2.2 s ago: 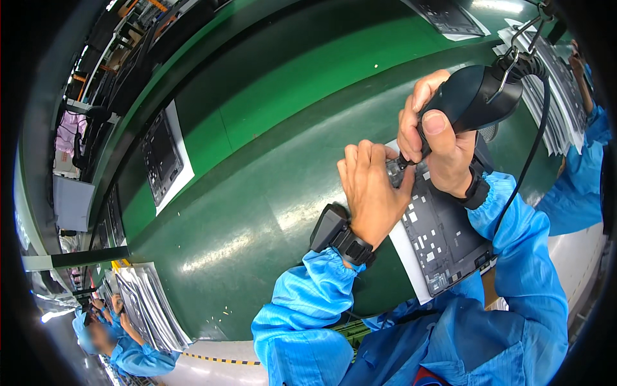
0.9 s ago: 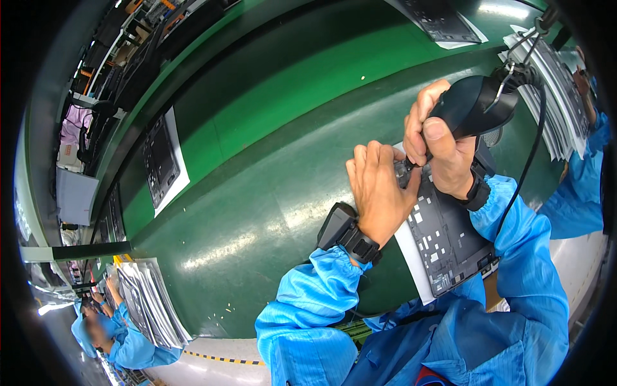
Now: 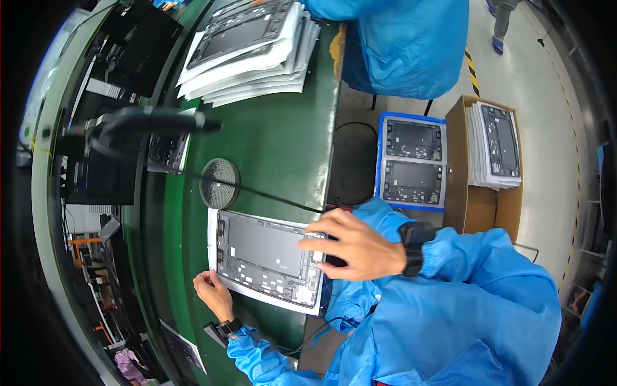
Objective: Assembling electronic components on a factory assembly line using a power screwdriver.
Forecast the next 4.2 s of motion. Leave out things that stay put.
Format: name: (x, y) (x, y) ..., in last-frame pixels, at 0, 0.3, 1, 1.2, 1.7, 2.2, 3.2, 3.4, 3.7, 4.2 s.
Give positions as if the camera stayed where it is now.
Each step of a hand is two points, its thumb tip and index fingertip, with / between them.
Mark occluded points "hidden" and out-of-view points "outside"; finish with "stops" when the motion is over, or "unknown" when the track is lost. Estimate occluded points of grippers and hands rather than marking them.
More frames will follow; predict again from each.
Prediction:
black corded power screwdriver: (154, 123) (154, 123) (154, 123) (154, 123) (154, 123) (154, 123) (154, 123) (199, 175) (226, 223) (226, 223)
dark tablet housing on white sheet: (268, 259) (263, 254) (193, 283) (184, 270) (166, 288) stops
dark tablet housing on white sheet: (168, 150) (168, 150) (168, 150) (174, 153) (167, 164) (171, 190) (272, 258) (222, 242) (180, 200) (175, 225)
left hand: (212, 272)/(210, 275) (204, 277)/(209, 268) (182, 301)/(180, 296) (175, 285)/(173, 282) (164, 238)/(174, 230) (181, 205)/(185, 201) (285, 287)/(270, 280) (231, 271)/(222, 266) (180, 227)/(178, 224) (199, 162)/(202, 154)
right hand: (323, 264)/(309, 249) (311, 267)/(294, 251) (196, 160)/(186, 157) (207, 148)/(196, 149) (194, 169)/(187, 168) (192, 185)/(184, 180) (223, 153)/(208, 118) (232, 142)/(225, 134) (263, 83)/(253, 63) (269, 49)/(267, 43)

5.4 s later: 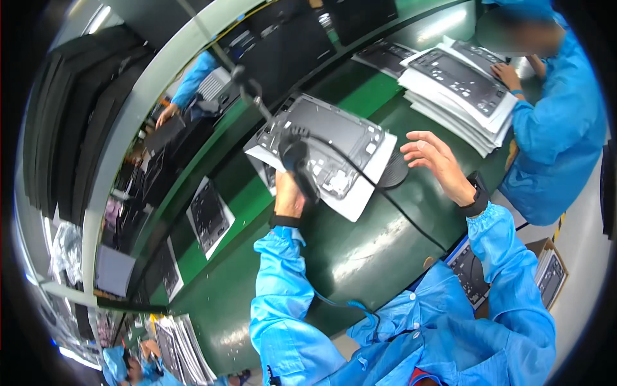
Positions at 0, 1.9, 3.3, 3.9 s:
black corded power screwdriver: (297, 162) (417, 101) (424, 102) (424, 105)
dark tablet housing on white sheet: (326, 147) (357, 243) (388, 243) (392, 237)
left hand: (299, 158)/(296, 151) (317, 299)/(315, 277) (355, 227)/(346, 218) (362, 224)/(354, 216)
right hand: (418, 142)/(406, 139) (379, 133)/(371, 130) (385, 110)/(383, 110) (384, 113)/(383, 115)

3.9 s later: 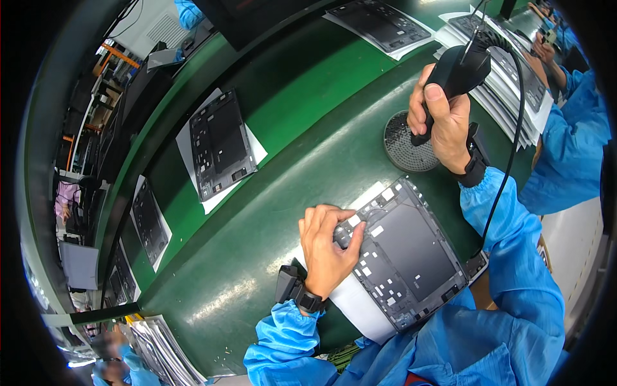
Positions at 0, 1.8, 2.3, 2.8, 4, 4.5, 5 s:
black corded power screwdriver: (453, 79) (431, 131) (432, 134) (433, 130) (433, 140) (491, 81) (476, 81)
dark tablet housing on white sheet: (403, 251) (402, 266) (403, 270) (401, 272) (401, 275) (405, 262) (406, 258)
right hand: (428, 81)/(417, 82) (367, 197)/(356, 165) (361, 204)/(353, 172) (362, 206)/(352, 173) (347, 218)/(353, 199) (465, 97)/(446, 98) (445, 90)/(433, 98)

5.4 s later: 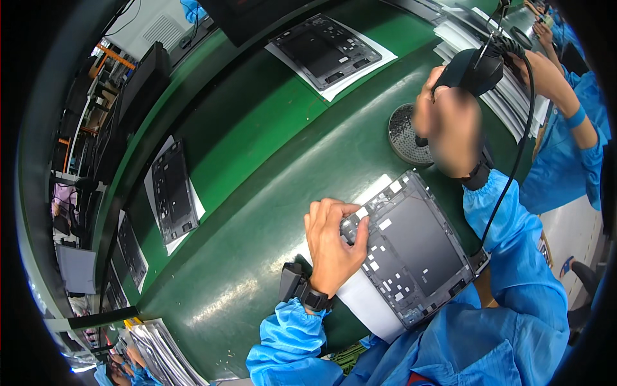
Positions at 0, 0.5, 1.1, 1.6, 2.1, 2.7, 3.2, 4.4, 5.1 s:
black corded power screwdriver: (465, 79) (476, 121) (371, 183) (369, 189) (365, 195) (356, 201) (364, 200) (356, 207) hidden
dark tablet housing on white sheet: (410, 247) (406, 257) (384, 281) (385, 282) (384, 285) (383, 286) (382, 287) (383, 288) (422, 281)
left hand: (364, 221)/(356, 211) (363, 219)/(356, 210) (369, 215)/(349, 202) (368, 216)/(350, 196) (370, 214)/(350, 201) (370, 213)/(351, 199) (370, 214)/(351, 200) (367, 215)/(352, 197) (366, 223)/(353, 207)
right hand: (439, 82)/(426, 94) (458, 95)/(432, 80) (353, 195)/(339, 171) (353, 199)/(342, 172) (351, 210)/(340, 175) (356, 209)/(341, 172) (344, 210)/(338, 188) (340, 211)/(345, 200) (514, 83)/(477, 40)

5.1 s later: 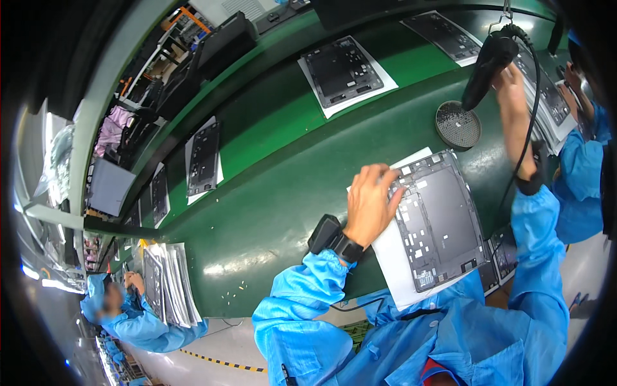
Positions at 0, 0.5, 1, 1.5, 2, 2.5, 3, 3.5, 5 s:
black corded power screwdriver: (489, 66) (486, 131) (486, 131) (486, 131) (486, 131) (486, 131) (486, 131) (486, 131) (543, 50)
dark tablet housing on white sheet: (436, 220) (438, 227) (403, 235) (264, 180) (257, 125) stops
dark tablet housing on white sheet: (545, 92) (545, 92) (545, 92) (545, 92) (545, 92) (545, 92) (543, 77) (540, 60) (446, 197)
left hand: (398, 188)/(391, 170) (364, 204)/(345, 195) (366, 212)/(351, 206) (248, 184)/(239, 177) (239, 130)/(235, 130) (342, 129)/(346, 127) (482, 178)/(506, 155) (521, 103)/(527, 106) (413, 203)/(397, 197)
right hand: (511, 86)/(492, 59) (467, 237)/(475, 203) (442, 237)/(445, 199) (440, 217)/(434, 210) (498, 230)/(496, 221) (579, 173)/(576, 175) (551, 109)/(559, 101) (562, 87)/(564, 79) (505, 73)/(493, 50)

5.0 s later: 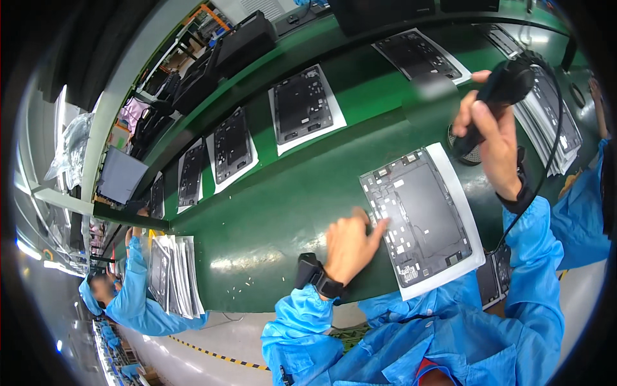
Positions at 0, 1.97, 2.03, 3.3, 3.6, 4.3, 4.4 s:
black corded power screwdriver: (496, 95) (472, 92) (471, 93) (426, 119) (424, 120) stops
dark tablet housing on white sheet: (416, 217) hidden (436, 212) (438, 223) (439, 223) (441, 223) hidden
right hand: (475, 104)/(468, 77) (475, 102)/(467, 108) (474, 103)/(467, 109) (438, 133)/(432, 127) (435, 136)/(430, 129) stops

